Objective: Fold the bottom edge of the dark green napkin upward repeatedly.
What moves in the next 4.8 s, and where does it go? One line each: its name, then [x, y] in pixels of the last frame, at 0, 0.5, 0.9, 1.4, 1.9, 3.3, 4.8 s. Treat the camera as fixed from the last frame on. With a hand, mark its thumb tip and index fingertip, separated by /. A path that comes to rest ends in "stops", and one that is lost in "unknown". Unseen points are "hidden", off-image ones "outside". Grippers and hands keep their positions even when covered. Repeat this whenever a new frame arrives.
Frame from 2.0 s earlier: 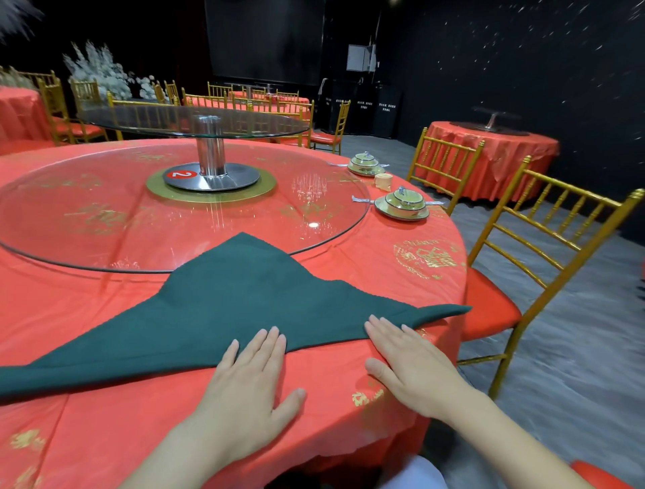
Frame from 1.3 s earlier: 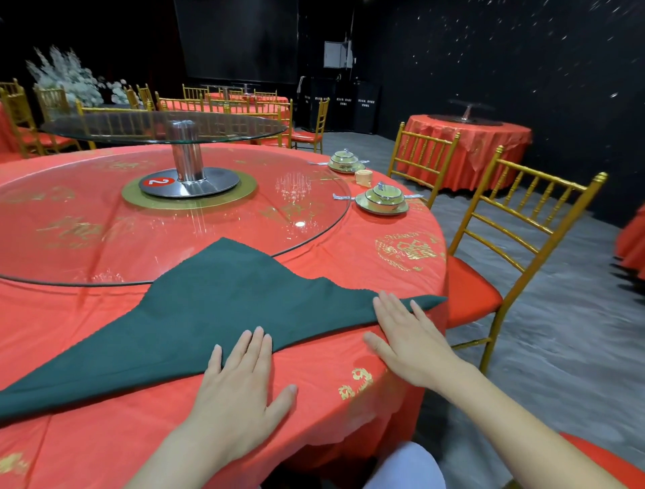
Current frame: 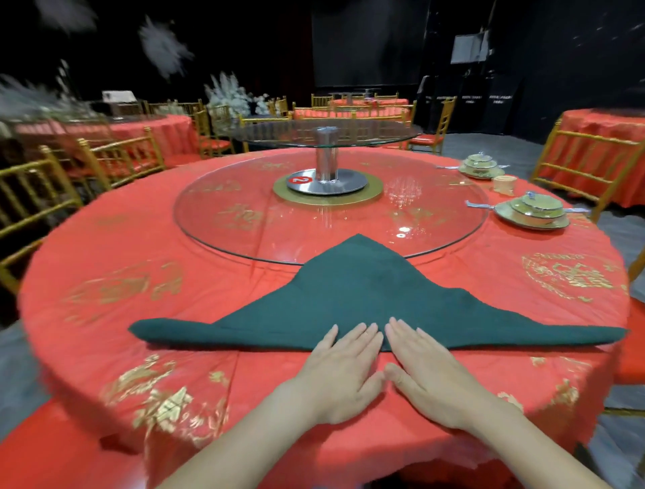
left hand: [378, 370]/[378, 325] [288, 377]/[296, 330] [241, 367]/[259, 325] [308, 363]/[306, 324] [297, 365]/[296, 365] [420, 386]/[399, 322] [392, 375]/[388, 320]
right hand: [399, 371]/[383, 318] [400, 374]/[389, 319] [404, 375]/[389, 316] [395, 379]/[380, 318] [408, 356]/[404, 355] [437, 368]/[432, 319] [385, 354]/[378, 311]

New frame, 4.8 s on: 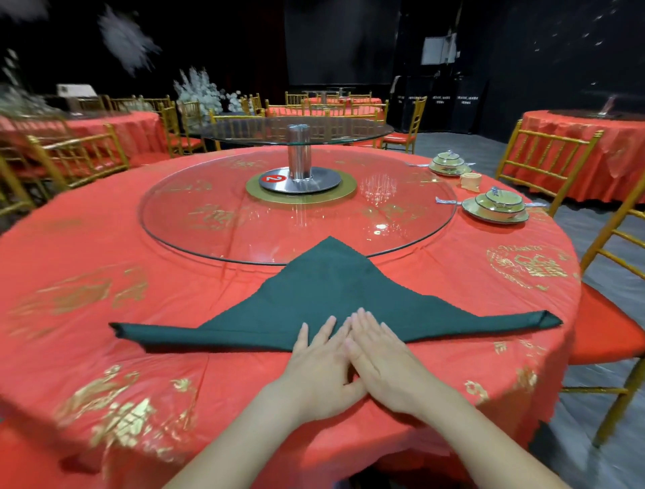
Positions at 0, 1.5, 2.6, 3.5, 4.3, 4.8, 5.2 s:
left hand: [365, 370]/[361, 316] [185, 329]/[178, 297] [299, 329]/[316, 306] [359, 362]/[351, 311] [359, 362]/[352, 310] [342, 364]/[337, 316] [277, 371]/[277, 324]
right hand: [355, 350]/[351, 307] [357, 365]/[350, 310] [362, 321]/[370, 318] [419, 330]/[440, 305] [430, 299]/[469, 275] [342, 359]/[341, 309] [349, 364]/[345, 307]

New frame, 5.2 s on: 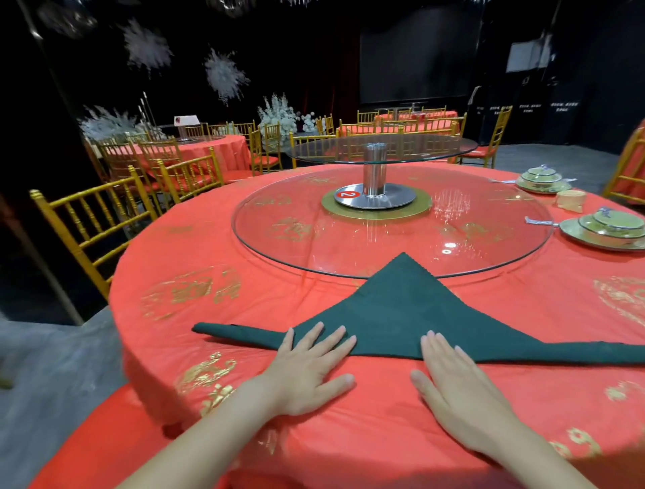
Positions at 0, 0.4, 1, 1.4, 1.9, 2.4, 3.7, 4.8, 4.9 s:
left hand: [354, 380]/[353, 334] [315, 370]/[320, 328] [306, 357]/[300, 317] [384, 346]/[376, 338] [366, 345]/[366, 329] [421, 381]/[409, 335] [423, 385]/[410, 333] [339, 368]/[342, 330] [331, 365]/[335, 329]
right hand: [433, 383]/[422, 326] [430, 380]/[422, 326] [427, 382]/[419, 326] [424, 356]/[417, 328] [450, 347]/[451, 337] [421, 348]/[418, 335] [566, 339]/[615, 339] [429, 374]/[408, 326] [428, 373]/[407, 326]

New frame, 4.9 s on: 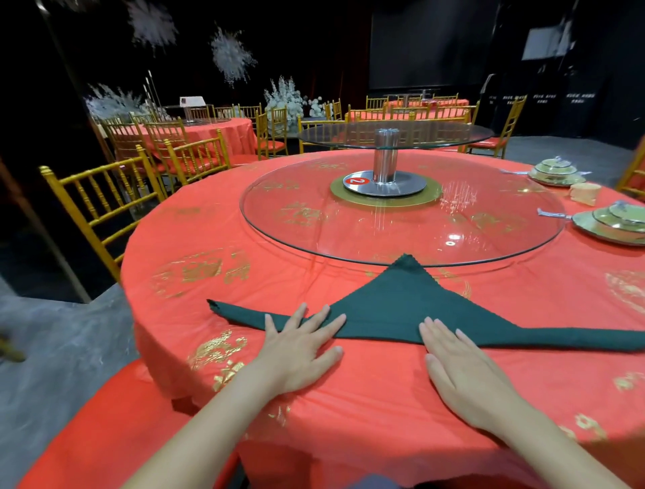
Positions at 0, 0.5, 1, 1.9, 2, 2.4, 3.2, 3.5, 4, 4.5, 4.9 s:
left hand: [340, 347]/[344, 312] [290, 328]/[293, 301] [378, 342]/[380, 323] [430, 339]/[419, 311] [449, 354]/[425, 312] [453, 353]/[430, 307] [451, 358]/[427, 308] [451, 358]/[428, 308] [447, 353]/[425, 309] [402, 350]/[390, 308] [337, 341]/[334, 304]
right hand: [439, 357]/[417, 311] [440, 357]/[417, 311] [430, 353]/[413, 310] [445, 312]/[453, 311] [444, 311]/[462, 315] [442, 318]/[455, 319] [495, 324]/[526, 310] [539, 318]/[580, 314] [473, 296]/[518, 276] [423, 347]/[423, 305] [427, 347]/[426, 302]

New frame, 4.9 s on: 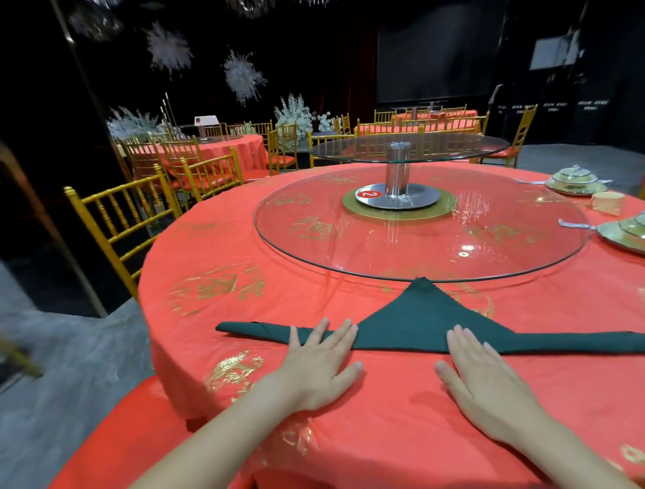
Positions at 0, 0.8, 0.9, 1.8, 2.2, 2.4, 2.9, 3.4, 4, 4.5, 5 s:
dark green napkin: [423, 323] [427, 322] [427, 321] [435, 335] [438, 327] [436, 332] [437, 332] [437, 333] [513, 312] [505, 311] [512, 307]
left hand: [357, 361]/[352, 322] [311, 335]/[294, 304] [355, 348]/[340, 306] [406, 337]/[407, 326] [427, 379]/[412, 351] [421, 380]/[405, 356] [399, 363]/[395, 352] [393, 375]/[397, 361] [483, 361]/[485, 355] [448, 360]/[430, 316] [421, 357]/[393, 314]
right hand: [454, 370]/[448, 320] [450, 344]/[443, 324] [449, 339]/[443, 324] [473, 338]/[477, 328] [438, 358]/[425, 324] [449, 351]/[452, 320] [533, 352]/[553, 325] [485, 364]/[484, 348] [544, 332]/[534, 307] [536, 343]/[509, 309] [535, 343]/[511, 308]

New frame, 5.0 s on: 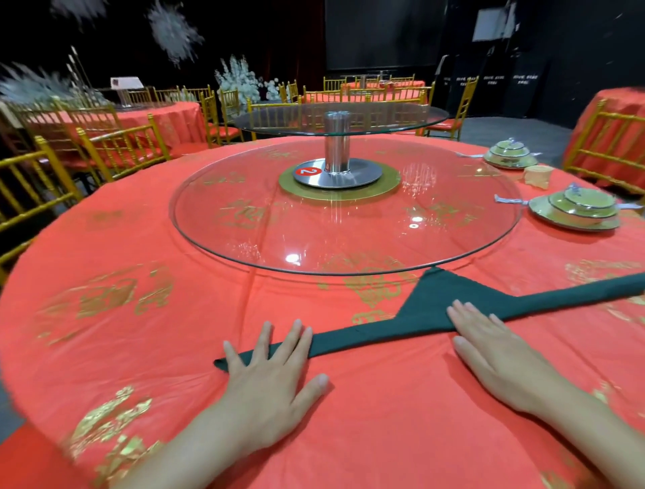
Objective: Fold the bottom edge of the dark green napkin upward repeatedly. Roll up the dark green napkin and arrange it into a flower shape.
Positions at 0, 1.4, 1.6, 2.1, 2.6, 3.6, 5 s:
dark green napkin: [441, 305] [447, 308] [445, 307] [454, 299] [447, 298] [480, 307] [460, 314]
left hand: [340, 381]/[317, 321] [474, 354]/[443, 329] [472, 354]/[441, 322] [479, 364]/[457, 299] [403, 337]/[411, 304] [350, 378]/[367, 377] [352, 395]/[345, 385]
right hand: [464, 348]/[443, 300] [579, 280]/[598, 284] [584, 278]/[607, 281] [511, 283]/[536, 257] [462, 329]/[456, 334] [356, 402]/[369, 401] [329, 419]/[348, 395]

